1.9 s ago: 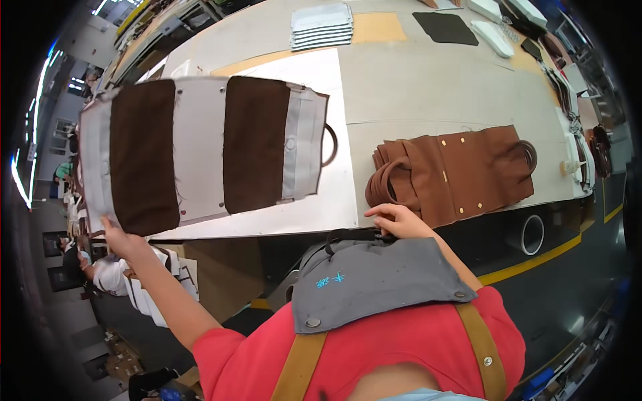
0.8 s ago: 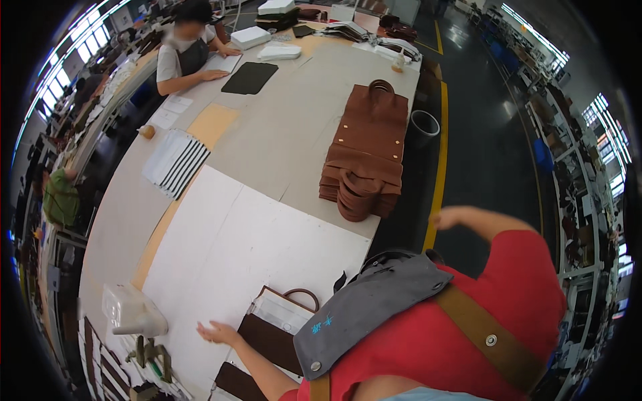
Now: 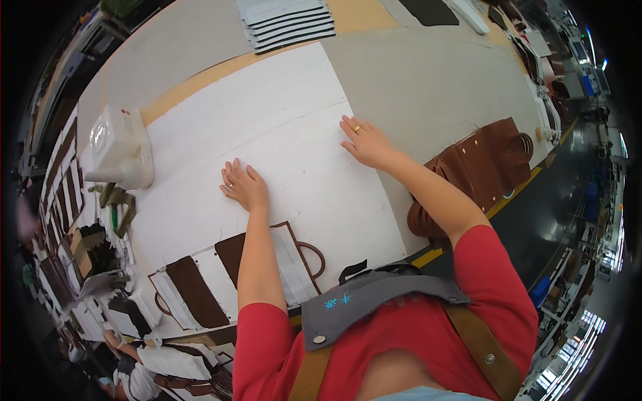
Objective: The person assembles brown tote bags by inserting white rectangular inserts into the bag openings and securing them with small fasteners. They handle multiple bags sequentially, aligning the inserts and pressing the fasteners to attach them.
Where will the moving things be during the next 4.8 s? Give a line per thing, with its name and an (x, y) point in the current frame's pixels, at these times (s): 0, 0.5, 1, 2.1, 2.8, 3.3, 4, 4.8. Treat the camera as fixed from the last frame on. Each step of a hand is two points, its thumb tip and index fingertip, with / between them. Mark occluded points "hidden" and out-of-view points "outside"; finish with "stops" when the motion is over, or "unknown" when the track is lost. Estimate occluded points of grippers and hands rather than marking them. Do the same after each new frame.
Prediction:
right hand: (344, 143)/(343, 123) (333, 125)/(333, 104) (309, 150)/(301, 129) (292, 133)/(284, 114) (318, 136)/(310, 118) (343, 121)/(341, 107) (312, 166)/(318, 161) (252, 94)/(241, 82)

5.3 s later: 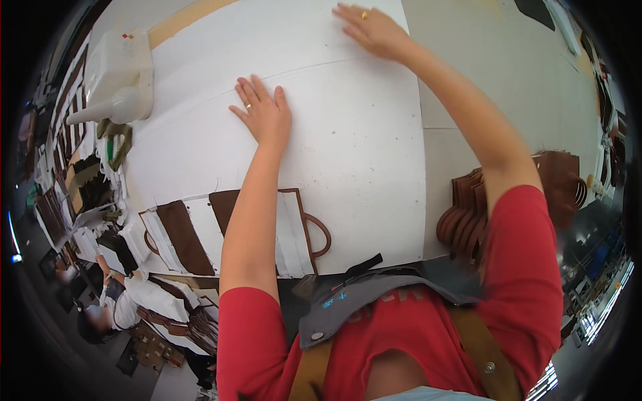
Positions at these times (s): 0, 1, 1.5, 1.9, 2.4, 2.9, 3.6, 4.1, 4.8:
brown tote panel with white lining: (540, 190) (540, 190) (540, 190) (540, 190) (540, 190) (540, 190) (540, 190) (540, 190) (525, 201)
left hand: (279, 91)/(251, 79) (407, 248)/(417, 223) (423, 290)/(426, 277) (397, 207)/(394, 179) (423, 291)/(428, 283) (442, 294)/(448, 279) (415, 264)/(414, 259) (451, 235)/(453, 211) (449, 262)/(464, 244)
right hand: (347, 26)/(336, 11) (416, 334)/(418, 333) (388, 272)/(386, 261) (425, 289)/(427, 287) (422, 277)/(424, 271) (406, 278)/(405, 264) (447, 289)/(435, 279) (492, 266)/(493, 254) (538, 231)/(524, 247)

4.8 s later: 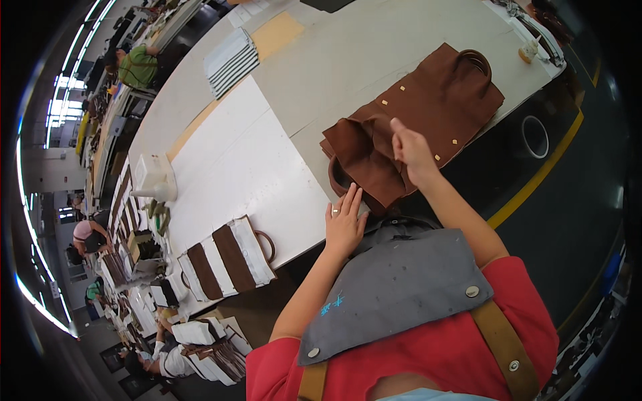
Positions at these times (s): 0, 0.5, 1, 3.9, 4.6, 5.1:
brown tote panel with white lining: (419, 122) (422, 120) (504, 93) (311, 94) (358, 174) (294, 182)
left hand: (364, 214)/(358, 189) (359, 205)/(354, 185) (344, 195)/(341, 178) (330, 254)/(336, 232) (318, 253)/(314, 250) (237, 287)/(230, 278)
right hand: (394, 122)/(401, 147) (472, 86)/(477, 107) unknown

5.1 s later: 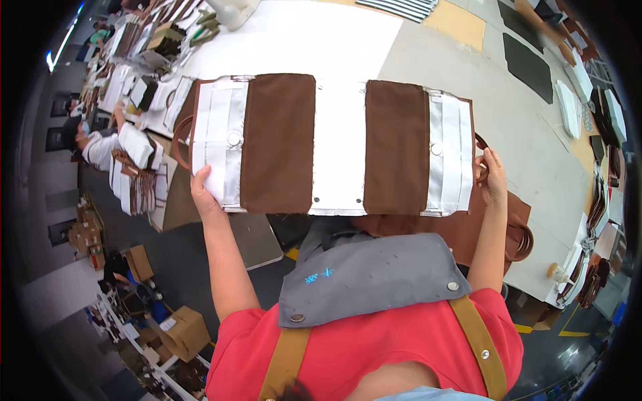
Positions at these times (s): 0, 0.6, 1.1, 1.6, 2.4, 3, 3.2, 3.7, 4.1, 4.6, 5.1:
brown tote panel with white lining: (339, 146) (301, 86) (299, 86) (298, 89) (302, 82) (300, 82) (299, 83) (299, 82) (301, 82) (280, 95) (308, 112)
left hand: (207, 168)/(208, 151) (232, 91)/(233, 90) (227, 111)/(229, 109) (212, 162)/(214, 160) (241, 115)/(232, 110) (235, 116)/(231, 115) (234, 119)/(227, 119) (234, 118)/(228, 116) (236, 109)/(228, 110) (231, 126)/(242, 120) (277, 191)/(282, 191)
right hand: (485, 149)/(478, 146) (427, 105)/(430, 104) (388, 118)/(379, 107) (319, 140)/(314, 137) (252, 112)/(241, 109) (248, 114)/(238, 110) (248, 115)/(238, 110) (247, 114)/(237, 110) (242, 118)/(239, 109) (269, 123)/(259, 150) (306, 150)/(312, 163)

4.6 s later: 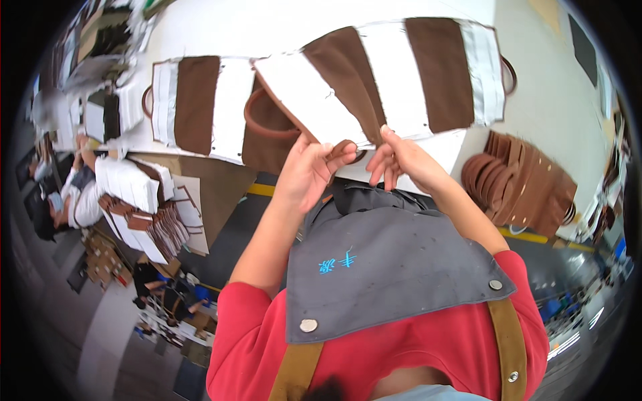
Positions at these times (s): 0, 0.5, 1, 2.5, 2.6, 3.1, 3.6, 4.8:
brown tote panel with white lining: (394, 80) (423, 99) (417, 93) (411, 88) (412, 88) (411, 83) (415, 87) (473, 89)
left hand: (327, 143)/(333, 124) (414, 219)/(415, 213) (428, 151)/(442, 145) (430, 150)/(443, 151) (431, 149)/(442, 150) (434, 147)/(438, 147) (440, 146)/(452, 154) (495, 118)/(487, 107)
right hand: (383, 125)/(370, 164) (434, 158)/(438, 171) (452, 173)/(454, 169) (438, 159)/(438, 159) (438, 160)/(440, 160) (436, 157)/(440, 158) (433, 159)/(439, 161) (519, 143)/(528, 144)

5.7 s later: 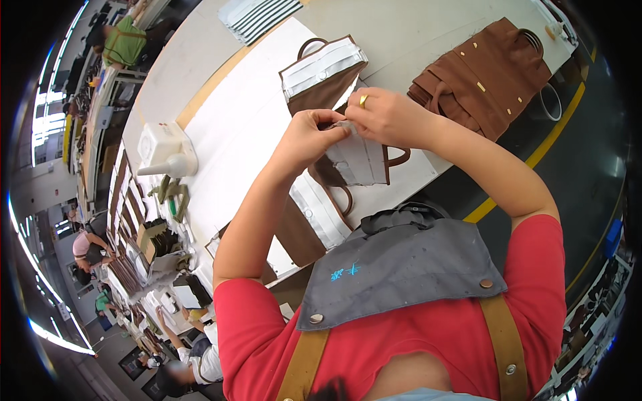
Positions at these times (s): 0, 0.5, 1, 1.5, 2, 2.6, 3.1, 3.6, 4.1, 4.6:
left hand: (349, 132)/(347, 131) (338, 125)/(340, 127) (326, 126)/(332, 127) (314, 126)/(319, 126) (315, 130)/(320, 131) (327, 133)/(325, 134) (345, 130)/(344, 129) (357, 128)/(354, 133) stops
right hand: (358, 121)/(354, 116) (348, 131)/(351, 123) (337, 134)/(340, 127) (328, 126)/(326, 106) (328, 131)/(326, 127) (333, 126)/(333, 128) (358, 127)/(354, 122) (364, 129)/(355, 122) (372, 125)/(367, 121) (365, 127)/(363, 124)

